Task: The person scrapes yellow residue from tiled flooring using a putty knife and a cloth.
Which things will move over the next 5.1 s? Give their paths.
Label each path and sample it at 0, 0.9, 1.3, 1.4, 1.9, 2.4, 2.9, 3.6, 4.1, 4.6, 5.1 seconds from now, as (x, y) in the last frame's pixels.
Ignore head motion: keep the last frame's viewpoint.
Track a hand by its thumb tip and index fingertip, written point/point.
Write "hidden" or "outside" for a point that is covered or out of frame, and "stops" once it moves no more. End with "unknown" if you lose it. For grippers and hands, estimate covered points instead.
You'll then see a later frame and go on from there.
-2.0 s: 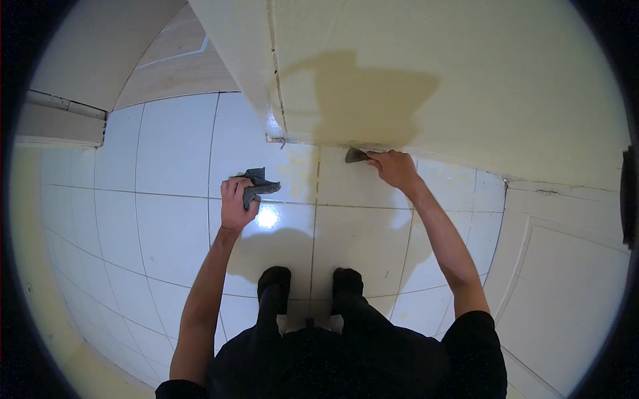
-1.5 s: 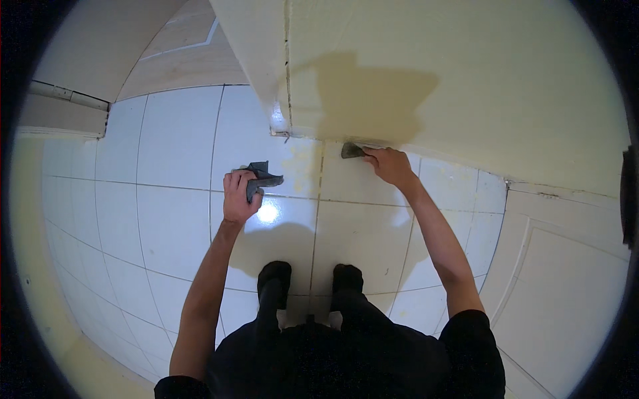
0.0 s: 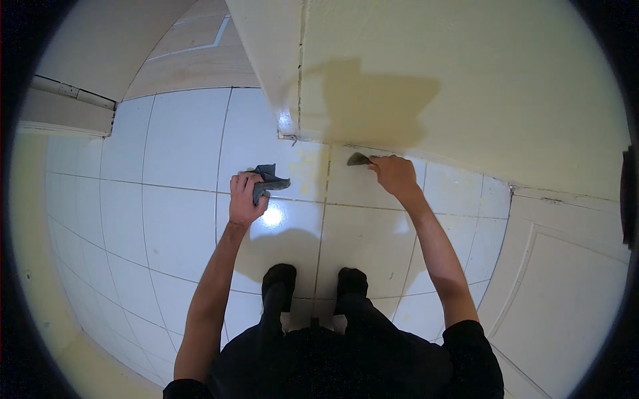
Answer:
metal putty knife: (362, 160) (360, 153) (361, 155) (362, 155) (358, 155) (356, 151) (356, 158) (351, 161) (354, 156) (352, 154) (350, 164)
right hand: (370, 166)/(374, 164) (369, 160)/(372, 156) (369, 162)/(371, 158) (368, 163)/(372, 159) (366, 163)/(369, 159) (367, 161)/(368, 154) (368, 164)/(365, 154) (360, 169)/(357, 159) (366, 179)/(365, 159) (371, 176)/(365, 156) (365, 186)/(359, 167)

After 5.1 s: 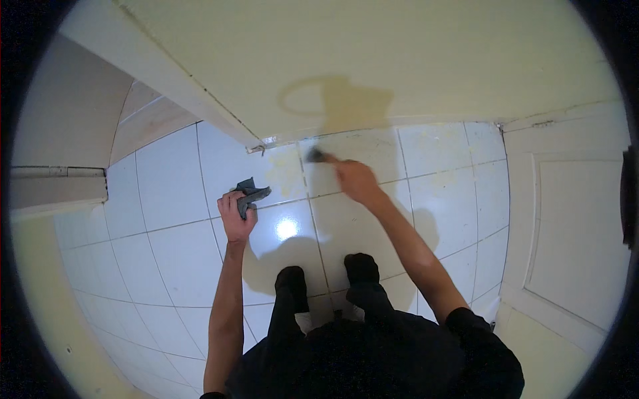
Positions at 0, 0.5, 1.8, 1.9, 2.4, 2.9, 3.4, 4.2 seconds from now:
metal putty knife: (321, 157) (414, 138) (423, 156) (405, 148) (376, 146) (347, 144) (387, 139) (388, 149)
right hand: (341, 173)/(330, 157) (426, 151)/(418, 142) (428, 156)/(425, 155) (420, 155)/(417, 155) (419, 164)/(417, 162) (373, 154)/(367, 147) (402, 145)/(399, 142) (410, 160)/(405, 151)

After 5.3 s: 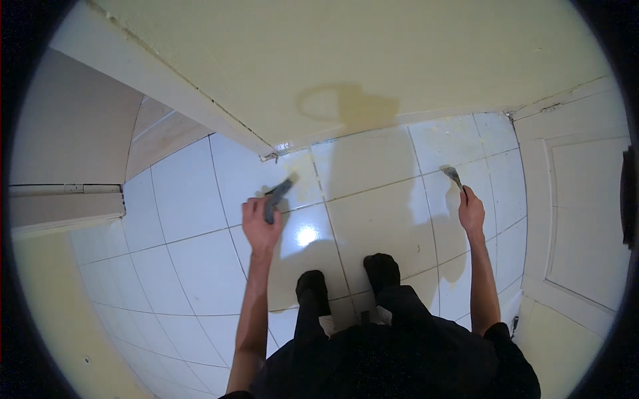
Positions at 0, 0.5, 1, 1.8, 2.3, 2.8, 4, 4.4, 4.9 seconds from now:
dark gray cloth: (275, 196) (350, 144) (457, 150) (450, 173) (371, 165) (416, 181) (434, 181) (435, 195) (337, 206)
metal putty knife: (453, 176) (444, 229) (479, 250) (462, 247) (466, 252) (481, 221) (460, 212) (471, 208) (445, 223)
left hand: (277, 211)/(271, 197) (361, 161)/(352, 143) (451, 155)/(454, 142) (445, 175)/(455, 165) (372, 186)/(376, 164) (412, 190)/(418, 170) (429, 197)/(446, 181) (434, 198)/(443, 184) (331, 203)/(331, 190)
right hand: (463, 193)/(463, 188) (449, 248)/(451, 242) (479, 269)/(479, 265) (465, 266)/(466, 261) (470, 270)/(471, 264) (471, 233)/(465, 248) (461, 227)/(453, 235) (469, 222)/(462, 234) (451, 231)/(452, 238)

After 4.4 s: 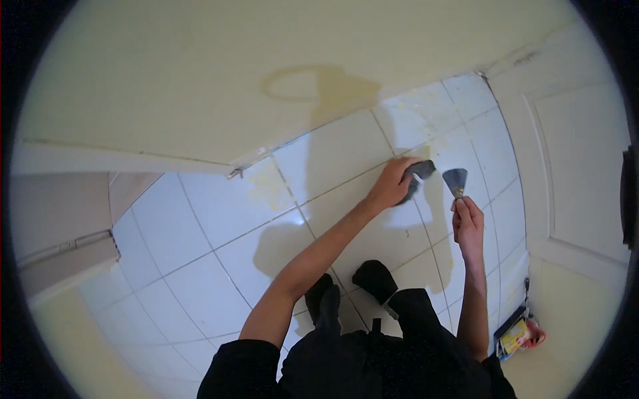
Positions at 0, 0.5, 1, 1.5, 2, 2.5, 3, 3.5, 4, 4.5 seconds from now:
dark gray cloth: (415, 176) (314, 208) (270, 188) (379, 192) (264, 178) (354, 159) (239, 211) (223, 210) stops
metal putty knife: (456, 185) (432, 203) (348, 182) (382, 157) (359, 176) (393, 180) (352, 175) (316, 201) (317, 193) (307, 190)
left hand: (415, 179)/(423, 162) (306, 206)/(305, 191) (278, 202)/(259, 186) (367, 208)/(380, 189) (275, 192)/(257, 177) (344, 163)/(345, 145) (239, 215)/(229, 200) (230, 216)/(216, 204) stops
right hand: (457, 200)/(451, 214) (440, 210)/(443, 218) (361, 189)/(369, 190) (393, 170)/(393, 179) (374, 184)/(379, 189) (407, 191)/(409, 193) (367, 183)/(367, 179) (328, 216)/(328, 202) (331, 205)/(329, 194) (325, 188)/(326, 187)

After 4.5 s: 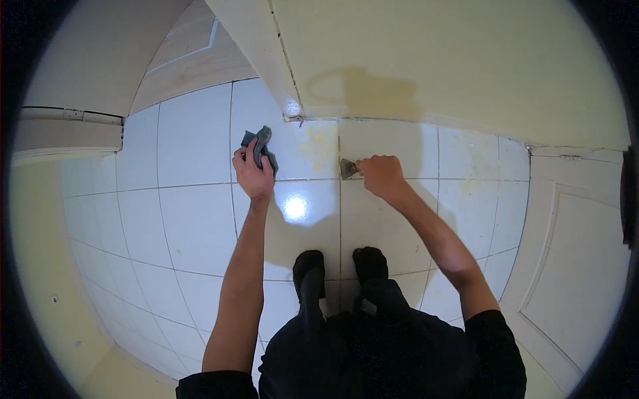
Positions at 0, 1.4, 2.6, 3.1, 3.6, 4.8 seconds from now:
metal putty knife: (349, 169) (348, 170) (343, 162) (348, 161) (350, 153) (338, 158)
right hand: (367, 174)/(367, 173) (361, 181)/(365, 180) (356, 174)/(359, 171) (362, 171)/(365, 169) (363, 156)/(366, 152) (351, 164)/(352, 161)

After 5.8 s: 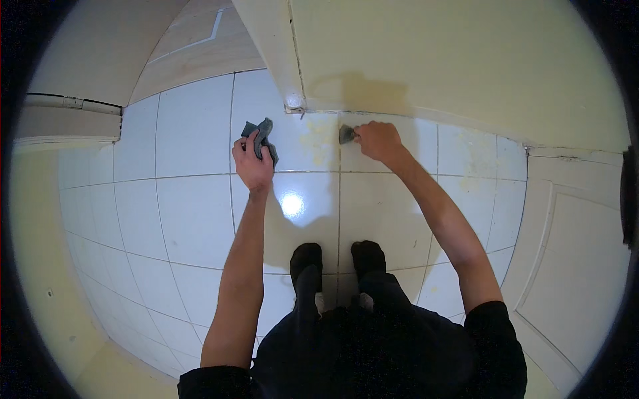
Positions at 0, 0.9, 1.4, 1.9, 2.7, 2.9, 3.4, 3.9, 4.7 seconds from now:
metal putty knife: (348, 135) (339, 131) (337, 166) (328, 176) (326, 180) (327, 181) (333, 171) (331, 171) (331, 178)
right hand: (358, 144)/(363, 141) (347, 153)/(352, 137) (346, 190)/(343, 166) (331, 209)/(331, 187) (327, 215)/(326, 190) (333, 216)/(330, 190) (335, 207)/(338, 178) (331, 206)/(337, 176) (328, 202)/(336, 176)

